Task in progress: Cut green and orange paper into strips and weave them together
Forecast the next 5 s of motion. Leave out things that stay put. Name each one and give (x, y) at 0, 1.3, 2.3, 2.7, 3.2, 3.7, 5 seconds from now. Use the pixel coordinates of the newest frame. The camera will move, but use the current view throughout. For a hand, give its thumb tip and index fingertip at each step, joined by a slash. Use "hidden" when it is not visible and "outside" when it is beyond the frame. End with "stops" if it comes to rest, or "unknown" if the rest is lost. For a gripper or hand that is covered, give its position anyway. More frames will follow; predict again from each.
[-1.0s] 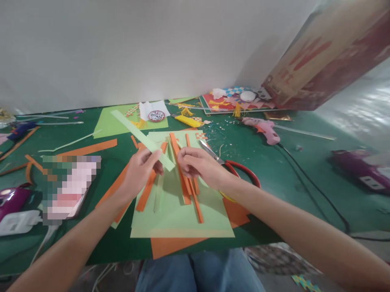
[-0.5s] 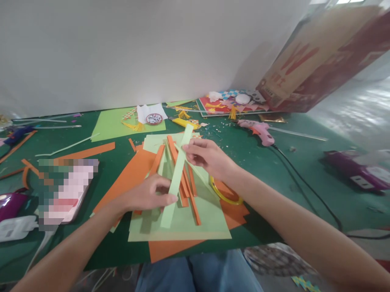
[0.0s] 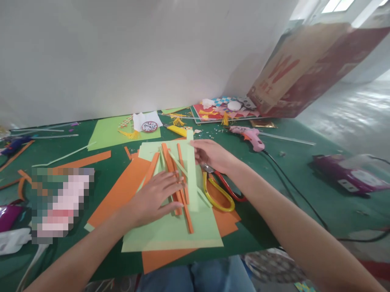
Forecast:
wide light green paper strip: (192, 170) (189, 194) (178, 191) (175, 192) stops
red and yellow scissors: (213, 179) (213, 179) (213, 179) (213, 179) (206, 176) (194, 160) (171, 123)
wide orange paper strip: (172, 178) (146, 194) hidden hidden hidden hidden hidden
long narrow orange paper strip: (182, 192) (151, 203) (148, 199) stops
folded orange paper strip: (148, 178) (139, 190) (135, 188) stops
narrow orange paper strip: (183, 172) (155, 182) hidden hidden hidden hidden hidden
narrow light green paper strip: (188, 177) (160, 196) (158, 193) (158, 197) stops
left hand: (182, 204)/(184, 187) (166, 186)/(167, 177) (182, 185)/(189, 178) (171, 175)/(174, 162) (180, 187)/(173, 167) (179, 190)/(170, 171) (173, 184)/(172, 168)
right hand: (185, 142)/(197, 151) (179, 164)/(192, 171) (171, 156)/(171, 158) (173, 162)/(165, 159) (213, 185)/(212, 180) (212, 167)/(206, 157) (183, 135)/(183, 134)

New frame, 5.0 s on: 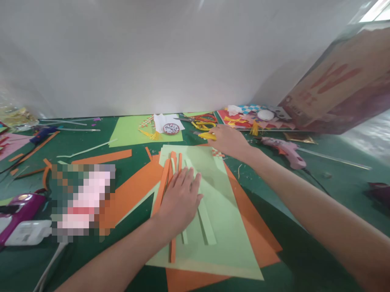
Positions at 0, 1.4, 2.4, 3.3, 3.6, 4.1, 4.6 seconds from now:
wide light green paper strip: (202, 203) (193, 185) stops
yellow utility knife: (208, 135) (249, 225) (249, 225) (242, 249) (243, 251) (246, 255) (244, 256)
left hand: (201, 192)/(199, 174) (200, 202)/(197, 185) (200, 201)/(198, 185) (200, 201)/(198, 185) (200, 201)/(198, 185) (201, 201)/(199, 187) (203, 207)/(203, 199)
right hand: (210, 139)/(210, 137) (261, 227)/(240, 218) (259, 225)/(241, 217) (255, 261)/(231, 238) (260, 264)/(231, 241) (265, 270)/(235, 246) (259, 268)/(232, 240)

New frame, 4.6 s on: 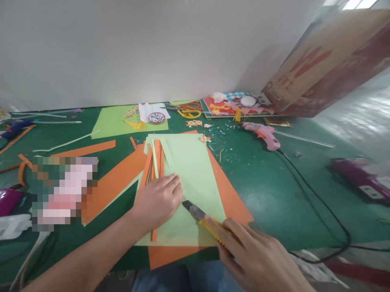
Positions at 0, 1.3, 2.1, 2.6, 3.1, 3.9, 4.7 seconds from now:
yellow utility knife: (213, 228) (215, 229) (214, 226) (214, 227) (214, 225) (213, 223) (209, 212)
right hand: (226, 237)/(205, 217) (231, 240)/(210, 223) (229, 236)/(209, 220) (231, 241)/(209, 224) (227, 234)/(207, 218) (224, 230)/(207, 214) (220, 220)/(204, 205)

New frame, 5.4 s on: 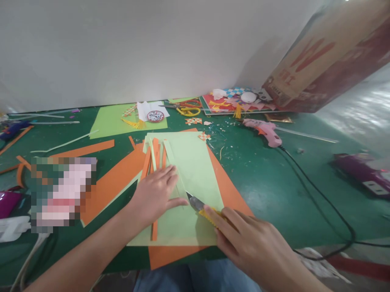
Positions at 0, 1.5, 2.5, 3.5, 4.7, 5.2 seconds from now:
wide light green paper strip: (176, 171) (180, 187) (180, 185) (185, 202) stops
yellow utility knife: (212, 216) (209, 211) (202, 191) (208, 203) (197, 180) (194, 175)
right hand: (222, 224)/(206, 208) (216, 217)/(204, 204) (207, 193)/(199, 184) (215, 208)/(202, 196) (202, 181)/(193, 172) (197, 177)/(190, 168)

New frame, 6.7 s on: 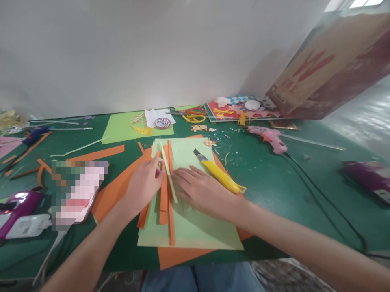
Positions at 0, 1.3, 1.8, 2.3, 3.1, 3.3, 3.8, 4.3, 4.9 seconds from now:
wide orange paper strip: (164, 191) (167, 160) (164, 155) (165, 153) (181, 168) (185, 171) (187, 162) (190, 172) (191, 171)
left hand: (162, 169)/(166, 165) (169, 157)/(162, 146) (165, 155)/(157, 143) (166, 154)/(158, 142) (182, 168)/(179, 161) (186, 170)/(183, 165) (190, 180)/(191, 182) (194, 192)/(200, 191) (196, 194)/(196, 195)
right hand: (177, 192)/(170, 178) (182, 172)/(183, 186) (172, 191)/(181, 200) (172, 197)/(183, 202) (198, 158)/(208, 171) (194, 160)/(207, 174) (190, 166)/(192, 174) (193, 170)/(186, 163) (195, 168)/(187, 168)

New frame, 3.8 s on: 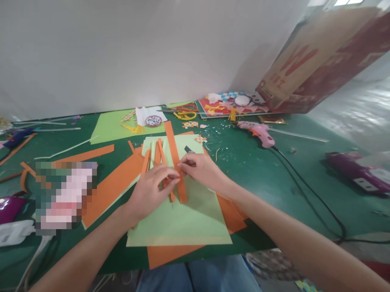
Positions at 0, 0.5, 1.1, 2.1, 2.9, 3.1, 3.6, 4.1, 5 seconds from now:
yellow utility knife: (205, 165) (205, 165) (205, 165) (204, 164) (220, 204) (217, 203) (212, 213) (206, 215) (206, 199)
wide orange paper strip: (175, 161) (179, 170) (180, 169) (175, 161) stops
left hand: (178, 178)/(179, 180) (183, 190)/(189, 188) (184, 192)/(186, 193) (184, 191)/(184, 189) (185, 189)/(184, 190) (184, 189)/(184, 190) (179, 191)/(184, 191) (175, 191)/(183, 193) (176, 191)/(183, 192)
right hand: (179, 164)/(181, 172) (183, 168)/(176, 161) (184, 166)/(177, 166) (200, 165)/(202, 163) (223, 209)/(210, 208) (222, 209)/(209, 207) (218, 217)/(204, 211) (212, 218)/(200, 211) (207, 200)/(199, 197)

